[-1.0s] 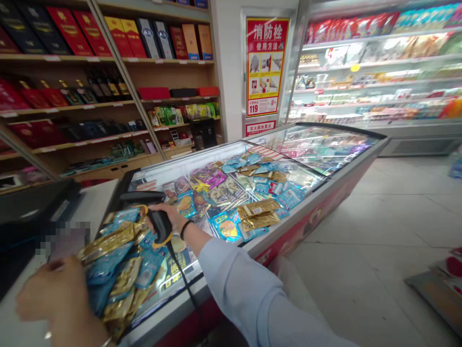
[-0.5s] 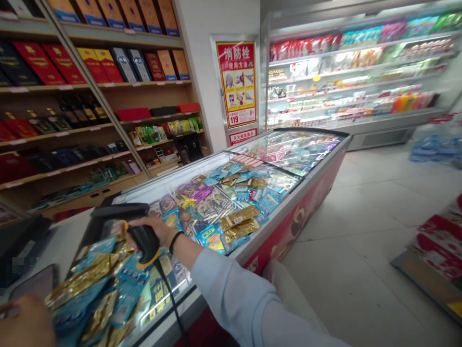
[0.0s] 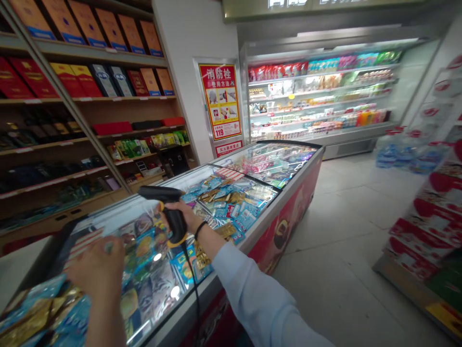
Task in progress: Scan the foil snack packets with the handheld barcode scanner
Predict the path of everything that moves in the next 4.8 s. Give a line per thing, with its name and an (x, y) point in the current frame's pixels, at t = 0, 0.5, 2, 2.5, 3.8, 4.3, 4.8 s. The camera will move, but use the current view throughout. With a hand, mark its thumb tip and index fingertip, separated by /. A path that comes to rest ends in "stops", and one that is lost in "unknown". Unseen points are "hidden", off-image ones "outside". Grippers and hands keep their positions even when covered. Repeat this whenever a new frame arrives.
black and yellow barcode scanner: (172, 214) (221, 193) (225, 190) (242, 188) (218, 200) (209, 208) (189, 213)
gold foil snack packet: hidden hidden hidden (192, 206) (167, 194) (162, 200) (103, 215)
left hand: (113, 241)/(111, 240) (197, 208)/(192, 202) (185, 206)/(188, 207) (188, 210)/(185, 205) (156, 204)/(154, 202) (151, 206)/(150, 207) (75, 233)/(74, 234)
right hand: (167, 204)/(158, 210) (218, 186)/(212, 190) (225, 183)/(219, 187) (238, 182)/(235, 185) (209, 203)/(212, 203) (200, 210)/(203, 208) (179, 213)/(182, 214)

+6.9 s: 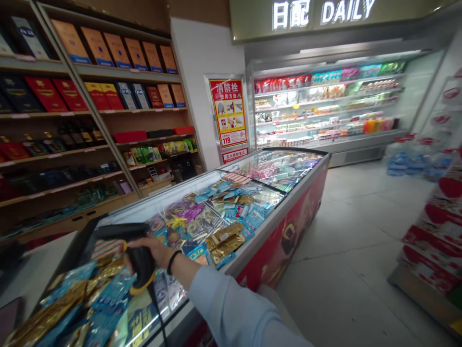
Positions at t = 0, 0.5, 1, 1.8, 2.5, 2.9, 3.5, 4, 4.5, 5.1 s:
black and yellow barcode scanner: (137, 254) (238, 191) (248, 194) stops
gold foil snack packet: hidden hidden hidden hidden hidden hidden (218, 199) (220, 208) stops
right hand: (128, 242)/(128, 255) (236, 185)/(229, 189) (246, 188)/(241, 191) stops

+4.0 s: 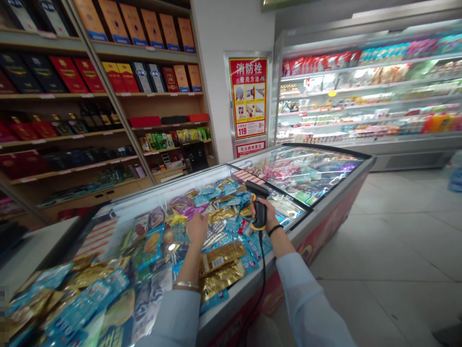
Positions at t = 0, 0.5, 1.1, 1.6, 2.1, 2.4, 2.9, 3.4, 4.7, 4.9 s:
black and yellow barcode scanner: (260, 205) (259, 206) (260, 206) (259, 211) (256, 216) (257, 217) (226, 230) (94, 288) (101, 294) (95, 294)
gold foil snack packet: (221, 215) (222, 213) (222, 216) (198, 200) (194, 202) (212, 214) (160, 243) (0, 333) stops
left hand: (208, 213)/(206, 216) (211, 217)/(208, 211) (217, 216)/(210, 211) (186, 202)/(183, 201) (183, 205)/(188, 201) (199, 205)/(201, 205) (136, 254)/(136, 241) outside outside outside
right hand: (259, 198)/(254, 201) (257, 198)/(250, 202) (259, 198)/(251, 200) (257, 204)/(249, 206) (252, 210)/(247, 213) (254, 208)/(248, 213) (224, 224)/(217, 227) (84, 278)/(80, 286) (88, 282)/(90, 295) (88, 282)/(87, 296)

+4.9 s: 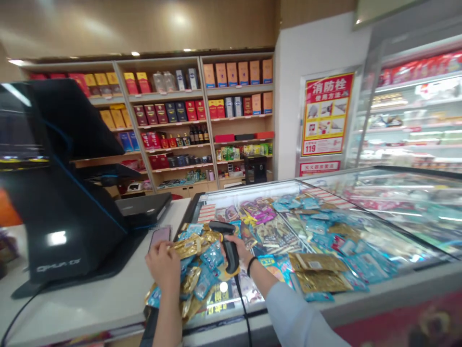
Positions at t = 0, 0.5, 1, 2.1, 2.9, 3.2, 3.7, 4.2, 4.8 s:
black and yellow barcode scanner: (228, 247) (254, 243) (335, 218) (355, 229) (366, 222) (370, 226) (370, 226) (373, 234) (262, 241)
gold foil snack packet: (188, 248) (206, 243) hidden hidden hidden hidden hidden hidden hidden
blue foil snack packet: hidden hidden hidden (325, 234) (294, 201) (291, 196) (293, 195) (289, 203) (182, 255)
left hand: (170, 250)/(174, 246) (192, 238)/(195, 233) (277, 221)/(279, 218) (316, 225)/(317, 223) (282, 207)/(281, 201) (280, 204)/(279, 200) (280, 204)/(279, 199) (280, 206)/(279, 202) (179, 261)/(181, 252)
right hand: (226, 236)/(222, 246) (249, 231)/(246, 238) (333, 211)/(322, 215) (356, 221)/(343, 221) (358, 213)/(351, 216) (361, 220)/(353, 219) (360, 221)/(353, 222) (363, 225)/(358, 227) (257, 239)/(251, 239)

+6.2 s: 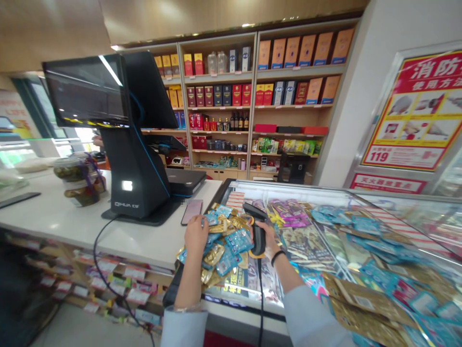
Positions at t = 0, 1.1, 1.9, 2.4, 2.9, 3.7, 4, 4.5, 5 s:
black and yellow barcode scanner: (258, 227) (377, 239) outside outside outside (443, 282) (439, 282) (450, 286) outside
blue foil snack packet: (212, 219) (220, 226) hidden hidden hidden hidden hidden hidden hidden
blue foil snack packet: hidden hidden (387, 277) (387, 277) (380, 274) (335, 215) (336, 212) (341, 215) (298, 208)
left hand: (205, 219)/(207, 217) (268, 211)/(267, 205) (347, 243)/(348, 244) (357, 256)/(355, 258) (369, 273)/(356, 270) (322, 221)/(315, 219) (322, 219)/(317, 219) (324, 221)/(325, 224) (277, 224)/(284, 219)
right hand: (256, 221)/(249, 223) (379, 228)/(355, 224) outside/(459, 270) (461, 274)/(437, 269) outside/(441, 270) (435, 267)/(412, 263) (431, 268)/(408, 264) (443, 271)/(415, 265) outside

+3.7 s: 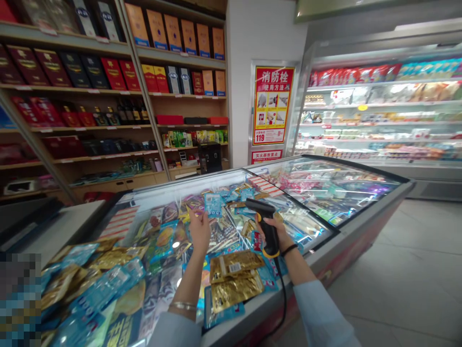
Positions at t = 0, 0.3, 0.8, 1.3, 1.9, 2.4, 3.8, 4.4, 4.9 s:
black and yellow barcode scanner: (268, 227) (267, 227) (271, 227) (276, 243) (145, 258) (132, 273) (206, 231) (281, 221) (281, 222)
blue foil snack packet: (213, 203) (211, 201) (214, 202) (141, 224) outside outside hidden hidden hidden
left hand: (207, 212)/(203, 212) (204, 211)/(202, 212) (206, 212)/(208, 215) (124, 256)/(142, 240) outside/(1, 314) (6, 322)/(6, 309) (80, 268)/(88, 254) (230, 218)/(230, 219) (244, 224)/(241, 222)
right hand: (263, 218)/(257, 220) (262, 220)/(256, 222) (267, 219)/(258, 220) (278, 237)/(265, 238) (143, 248)/(135, 252) (126, 260)/(119, 270) (203, 213)/(193, 221) (281, 212)/(273, 214) (280, 214)/(272, 215)

